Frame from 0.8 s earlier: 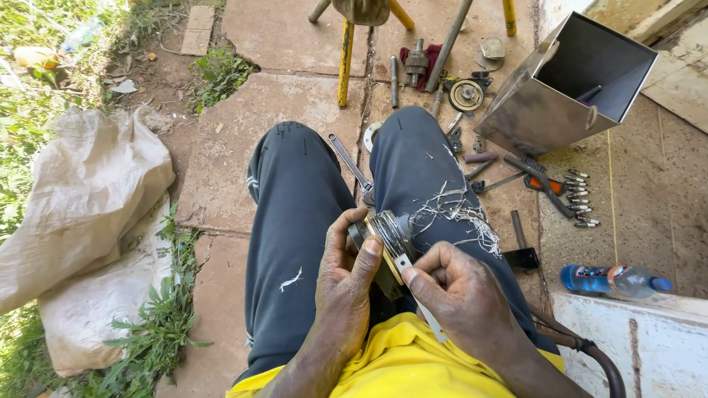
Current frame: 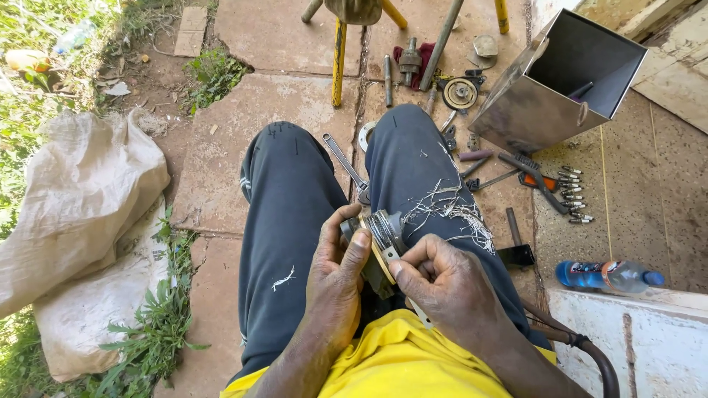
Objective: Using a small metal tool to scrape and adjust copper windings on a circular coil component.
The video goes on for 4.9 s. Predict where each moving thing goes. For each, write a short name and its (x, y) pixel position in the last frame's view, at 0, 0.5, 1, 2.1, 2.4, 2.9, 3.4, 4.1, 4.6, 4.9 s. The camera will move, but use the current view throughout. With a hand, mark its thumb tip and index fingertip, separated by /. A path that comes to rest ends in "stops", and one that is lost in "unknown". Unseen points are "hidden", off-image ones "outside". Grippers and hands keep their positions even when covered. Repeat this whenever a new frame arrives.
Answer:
circular wire-wound coil component: (375, 244) (374, 243) (375, 239) (382, 238) (381, 237) (386, 236) (383, 235) (383, 235) (390, 242) (385, 249)
small flat metal blade: (407, 285) (409, 292) (412, 291) (415, 283) (416, 282) (411, 271) (412, 273) (410, 271) (414, 262) (444, 264)
left hand: (364, 236)/(359, 206) (360, 237)/(356, 206) (362, 239)/(357, 204) (375, 246)/(364, 207) (375, 245)/(362, 208) (387, 252)/(370, 213) (375, 246)/(366, 212) (383, 251)/(370, 215) (396, 260)/(387, 221) (360, 235)/(361, 198)
right hand: (397, 273)/(406, 279) (400, 285)/(405, 291) (403, 276)/(407, 279) (414, 284)/(410, 276) (414, 288)/(411, 267) (410, 272)/(411, 250) (412, 283)/(411, 266) (413, 278)/(415, 261) (414, 268)/(410, 255) (447, 252)/(435, 233)

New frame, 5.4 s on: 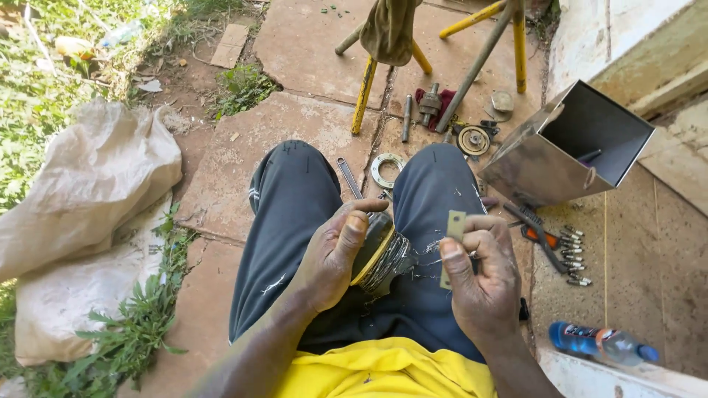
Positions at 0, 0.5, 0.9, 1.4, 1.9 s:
small flat metal blade: (452, 249) (424, 255) (412, 253) (437, 250) hidden
left hand: (359, 218)/(388, 210) (378, 227)/(388, 204) (389, 232)/(391, 205) (385, 243)/(405, 210) (369, 237)/(409, 209)
right hand: (443, 247)/(452, 261) (404, 260)/(402, 236) (402, 257)/(408, 243) (420, 256)/(419, 258) (436, 239)/(429, 244)

